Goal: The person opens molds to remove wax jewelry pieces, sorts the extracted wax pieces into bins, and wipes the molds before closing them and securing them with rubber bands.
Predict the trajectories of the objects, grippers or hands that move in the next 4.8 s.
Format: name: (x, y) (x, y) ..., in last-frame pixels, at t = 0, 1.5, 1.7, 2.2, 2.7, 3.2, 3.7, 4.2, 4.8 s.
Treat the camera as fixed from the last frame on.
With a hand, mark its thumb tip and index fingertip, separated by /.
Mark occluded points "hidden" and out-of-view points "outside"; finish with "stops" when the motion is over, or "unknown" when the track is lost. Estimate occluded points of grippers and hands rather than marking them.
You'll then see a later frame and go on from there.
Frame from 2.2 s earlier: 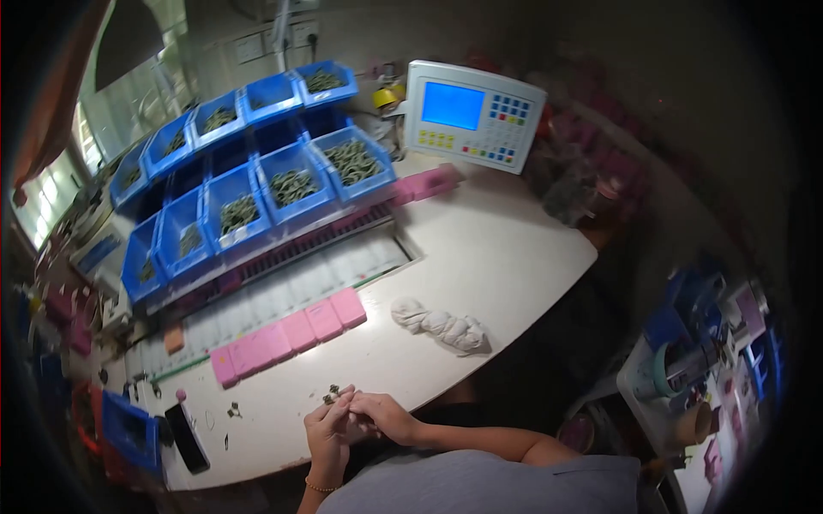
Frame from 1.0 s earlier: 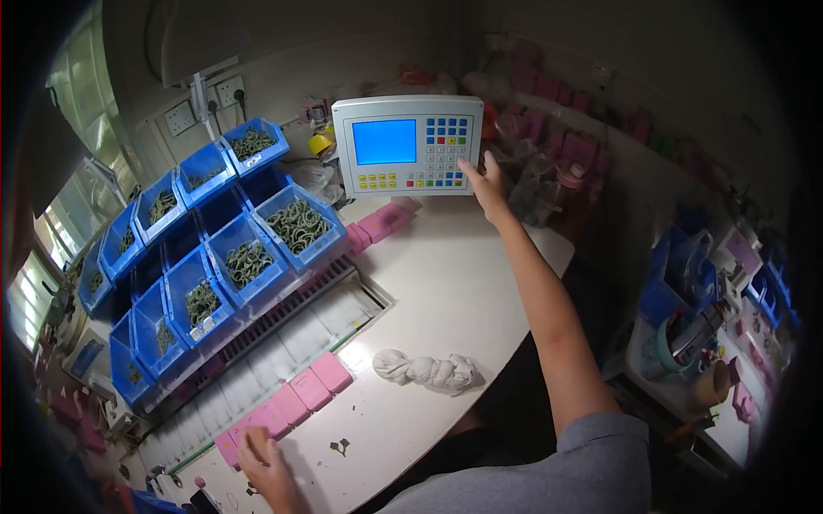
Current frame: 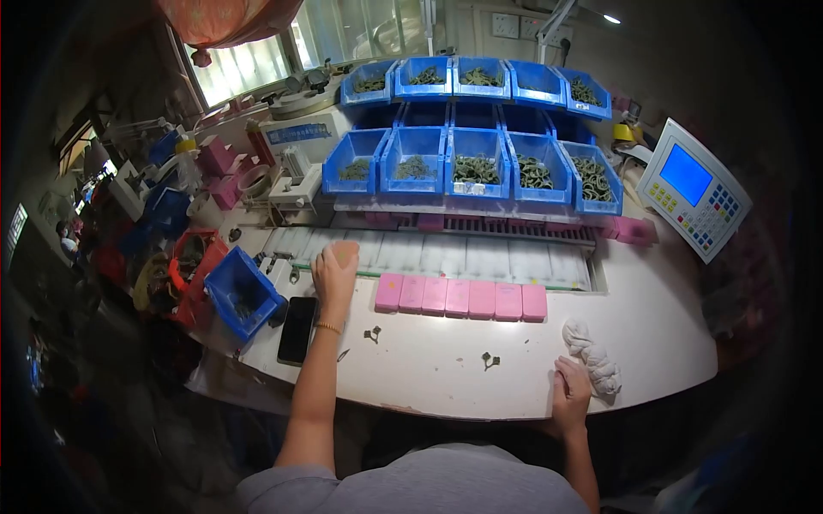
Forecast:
orange rubber mold: (345, 253) (323, 239) (323, 239) (323, 239) (323, 239) hidden hidden hidden hidden
orange rubber mold: hidden (368, 223) (430, 269) (535, 372) (556, 372) (555, 376) (556, 375) (556, 376) (536, 366)
left hand: (354, 257)/(332, 244) (370, 233)/(353, 224) (409, 287)/(402, 271) (486, 398)/(477, 358) (497, 407)/(496, 368) (496, 412)/(502, 372) (495, 412)/(507, 372) (493, 413)/(506, 374) (486, 410)/(486, 366)
right hand: (558, 376)/(559, 365) (559, 374)/(558, 365) (544, 378)/(543, 368) (482, 398)/(482, 361) (501, 396)/(495, 363) (502, 392)/(490, 370) (502, 393)/(493, 372) (507, 382)/(494, 373) (557, 368)/(557, 361)

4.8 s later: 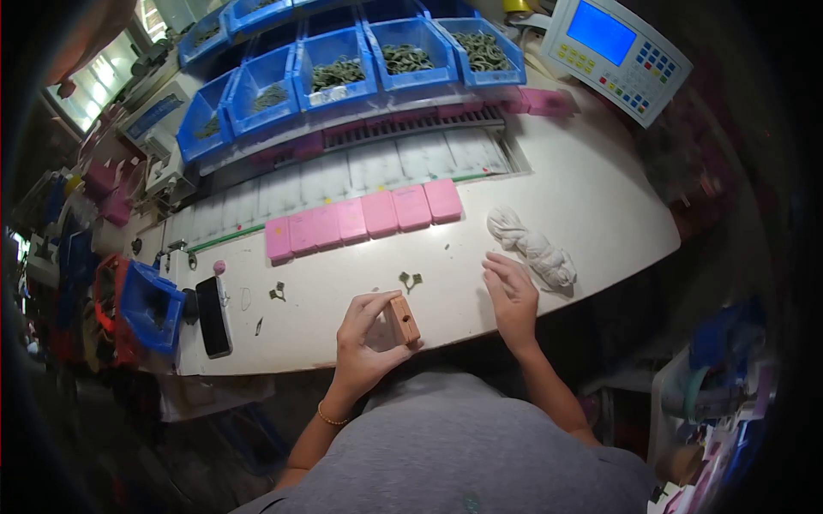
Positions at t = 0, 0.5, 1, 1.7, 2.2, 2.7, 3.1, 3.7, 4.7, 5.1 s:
green wax ring piece: (410, 280) (410, 280) (410, 280) (410, 280) (410, 280) (410, 280) (339, 278) (292, 284) stops
orange rubber mold: (404, 320) (287, 288) (241, 191) (183, 222) stops
pink rubber mold: (442, 200) (442, 200) (442, 200) (442, 200) (442, 200) (442, 200) (442, 200) (446, 201) (440, 298) (445, 298)
white desk drawer: hidden hidden hidden (322, 383) (311, 404) (362, 411) stops
left hand: (419, 345)/(399, 295) (315, 298)/(293, 270) (256, 195)/(231, 190) (413, 386)/(407, 366) (417, 396)/(415, 391) (428, 334)/(424, 309) (375, 304)/(352, 268) (450, 224)/(432, 176) (448, 318)/(443, 276) (448, 317)/(431, 282)
right hand: (491, 272)/(488, 263) (476, 286)/(477, 283) (476, 287)/(477, 284) (445, 271)/(439, 244) (401, 375)/(392, 350) (494, 262)/(492, 243) (477, 262)/(484, 229) (417, 368)/(406, 361) (449, 299)/(431, 277) (464, 287)/(443, 282)

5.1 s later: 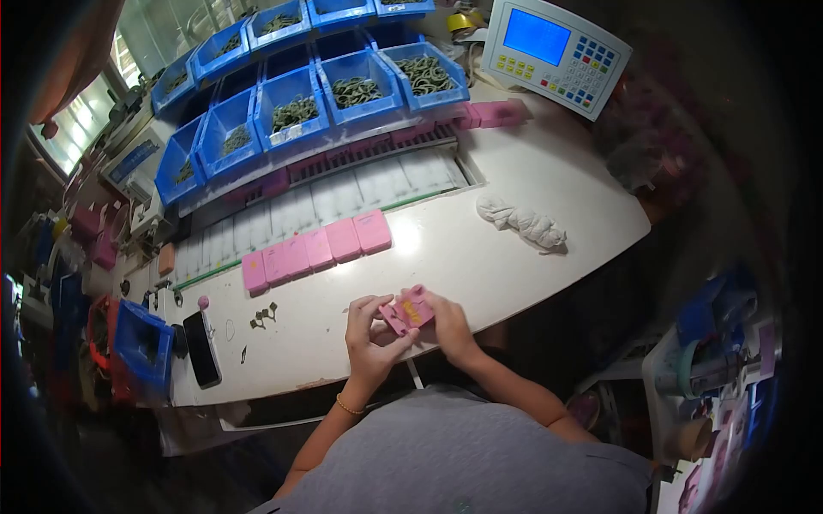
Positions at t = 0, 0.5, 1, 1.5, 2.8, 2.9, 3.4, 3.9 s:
pink rubber mold: (408, 311) (384, 321) (404, 315) (385, 306) (379, 298) (379, 297) (387, 306) (393, 313)
green wax ring piece: hidden (371, 324) (392, 312) (413, 301) (427, 246) stops
knotted white cloth bag: (522, 224) (522, 224) (522, 224) (522, 224) (384, 279) (395, 312) (502, 269) (502, 269)
left hand: (413, 328)/(392, 297) (366, 340)/(363, 310) (416, 331)/(410, 300) (357, 311)/(342, 288) unknown
right hand: (425, 299)/(408, 297) (420, 314)/(411, 289) (417, 322)/(417, 312) (423, 300)/(420, 311) (407, 308)/(379, 296) (423, 336)/(397, 330) (403, 327)/(399, 282) (396, 311)/(393, 302)

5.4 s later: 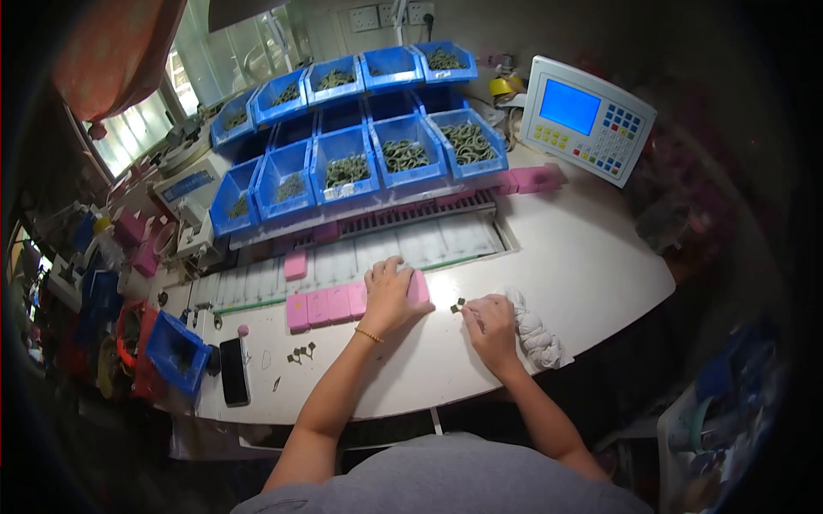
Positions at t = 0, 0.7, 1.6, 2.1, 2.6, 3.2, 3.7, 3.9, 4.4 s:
pink rubber mold: (417, 288) (411, 359) (410, 355) stops
white tissue: hidden hidden hidden hidden (247, 396) (331, 408) (406, 359) (408, 348) (415, 308)
left hand: (430, 308)/(411, 267) (426, 365)/(405, 342) (132, 383)/(131, 379) (124, 376)/(124, 378) (222, 392)/(228, 391) (311, 400)/(313, 402) (326, 394)/(340, 398) (337, 395)/(349, 399) (340, 394)/(351, 395)
right hand: (467, 314)/(469, 310) (422, 381)/(419, 371) (428, 355)/(426, 337) (429, 355)/(423, 344) (306, 389)/(296, 366) (343, 384)/(321, 393) (433, 338)/(377, 325) (359, 300)/(309, 292) (351, 290)/(299, 284)

